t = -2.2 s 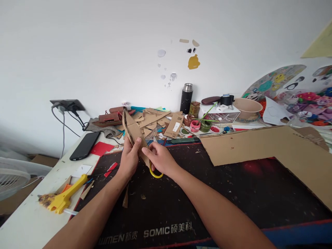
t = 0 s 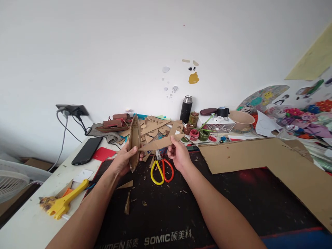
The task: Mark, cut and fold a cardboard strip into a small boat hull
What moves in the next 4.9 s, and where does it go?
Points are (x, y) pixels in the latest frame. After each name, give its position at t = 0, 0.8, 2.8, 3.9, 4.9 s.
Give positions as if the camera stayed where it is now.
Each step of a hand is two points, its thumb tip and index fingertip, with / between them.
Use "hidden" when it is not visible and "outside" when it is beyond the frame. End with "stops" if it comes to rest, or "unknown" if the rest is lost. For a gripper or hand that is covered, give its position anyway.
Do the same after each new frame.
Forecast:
small cardboard boat hull: (134, 142) (120, 136) (132, 138) (143, 141) (133, 139)
pointed flat cardboard strip: (160, 143) (147, 146) (145, 152) (147, 147) (141, 149)
left hand: (139, 148)/(140, 144) (127, 143)/(125, 140) (135, 139)/(137, 143) (147, 144)/(147, 142) (137, 144)/(140, 144)
right hand: (170, 133)/(172, 144) (167, 136)/(161, 144) (145, 161)/(144, 144) (146, 157)/(147, 142) (143, 162)/(142, 144)

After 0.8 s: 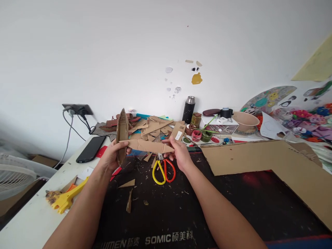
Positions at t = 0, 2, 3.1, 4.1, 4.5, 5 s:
small cardboard boat hull: (122, 135) (135, 138) (145, 141) (135, 138) stops
pointed flat cardboard strip: (149, 146) (147, 152) (149, 146) (143, 148) (141, 149) (144, 150)
left hand: (130, 143)/(128, 139) (137, 138)/(139, 142) (149, 144)/(149, 141) (139, 143)/(142, 143) (136, 140)/(138, 141) (138, 144)/(140, 138)
right hand: (169, 136)/(163, 144) (147, 161)/(146, 144) (148, 156)/(149, 142) (145, 161)/(144, 144) (145, 157)/(149, 164) (146, 154)/(150, 163)

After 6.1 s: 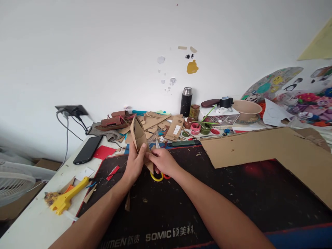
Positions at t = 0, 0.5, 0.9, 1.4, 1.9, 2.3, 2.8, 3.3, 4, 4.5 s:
small cardboard boat hull: (135, 140) (134, 140) (128, 136) (149, 150) (150, 150) (159, 144) (157, 144) (159, 142) (148, 139) (124, 138)
pointed flat cardboard strip: (142, 145) (139, 146) (133, 144) (147, 156) (149, 157) (160, 145) (159, 146) (161, 144) (151, 134) (127, 133)
left hand: (144, 144)/(141, 138) (144, 142)/(141, 140) (137, 138)/(136, 141) (155, 150)/(157, 149) (157, 150)/(159, 149) (157, 162)/(157, 141) (157, 160)/(156, 139) (158, 159)/(155, 139) (144, 147)/(144, 135) (124, 137)/(131, 130)
right hand: (142, 154)/(149, 163) (141, 156)/(146, 165) (143, 151)/(146, 159) (149, 145)/(152, 148) (151, 146)/(154, 147) (163, 136)/(168, 140) (161, 136)/(167, 142) (158, 135)/(162, 147) (164, 131)/(169, 145) (142, 150)/(142, 160)

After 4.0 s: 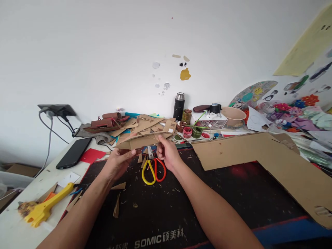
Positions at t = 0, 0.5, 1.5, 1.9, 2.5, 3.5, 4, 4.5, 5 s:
small cardboard boat hull: (141, 142) (116, 141) (117, 140) (123, 142) (127, 146) (133, 142) (135, 142) (131, 144) (131, 146)
pointed flat cardboard strip: (144, 137) (120, 136) (120, 135) (126, 138) (129, 143) (135, 140) (137, 140) (133, 142) (133, 144)
left hand: (137, 150)/(137, 138) (116, 139)/(124, 133) (118, 139)/(125, 136) (126, 141)/(130, 138) (124, 139)/(134, 141) (141, 147)/(140, 146) (130, 141)/(134, 140) (122, 138)/(128, 138) (125, 139)/(126, 142)
right hand: (157, 134)/(162, 148) (135, 153)/(134, 164) (141, 154)/(137, 151) (142, 152)/(139, 153) (137, 154)/(138, 159) (140, 151)/(142, 157) (142, 150)/(142, 159) (140, 154)/(141, 162) (139, 156)/(143, 166)

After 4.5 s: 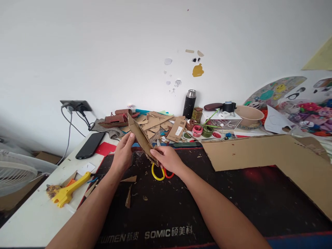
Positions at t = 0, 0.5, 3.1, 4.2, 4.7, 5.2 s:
small cardboard boat hull: (142, 140) (142, 142) (142, 147) (134, 142) (128, 142) (129, 143)
pointed flat cardboard strip: (144, 138) (144, 140) (144, 145) (136, 139) (130, 139) (131, 138)
left hand: (135, 133)/(139, 134) (137, 135)/(137, 138) (141, 139)/(142, 137) (135, 136)/(131, 135) (134, 136)/(129, 135) (136, 136)/(127, 134)
right hand: (150, 150)/(151, 158) (149, 152)/(153, 161) (151, 152)/(151, 155) (154, 151)/(153, 152) (151, 153)/(146, 152) (150, 155)/(148, 147)

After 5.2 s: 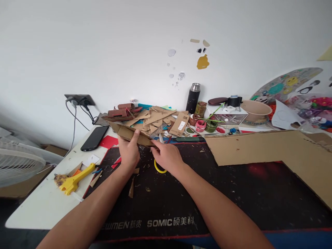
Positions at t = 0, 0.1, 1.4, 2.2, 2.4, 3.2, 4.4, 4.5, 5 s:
small cardboard boat hull: (131, 136) (132, 135) (136, 135) (140, 134) (140, 135) (142, 138) (156, 144) stops
pointed flat cardboard strip: (133, 131) (134, 131) (138, 132) (141, 132) (142, 133) (144, 136) (158, 141) (157, 141) (160, 140)
right hand: (152, 148)/(151, 141) (152, 148)/(151, 141) (151, 149)/(155, 146) (151, 148)/(157, 146) (150, 149)/(157, 147) (151, 147)/(158, 151) (154, 137)/(155, 147) (153, 137)/(154, 147) (155, 135)/(154, 147)

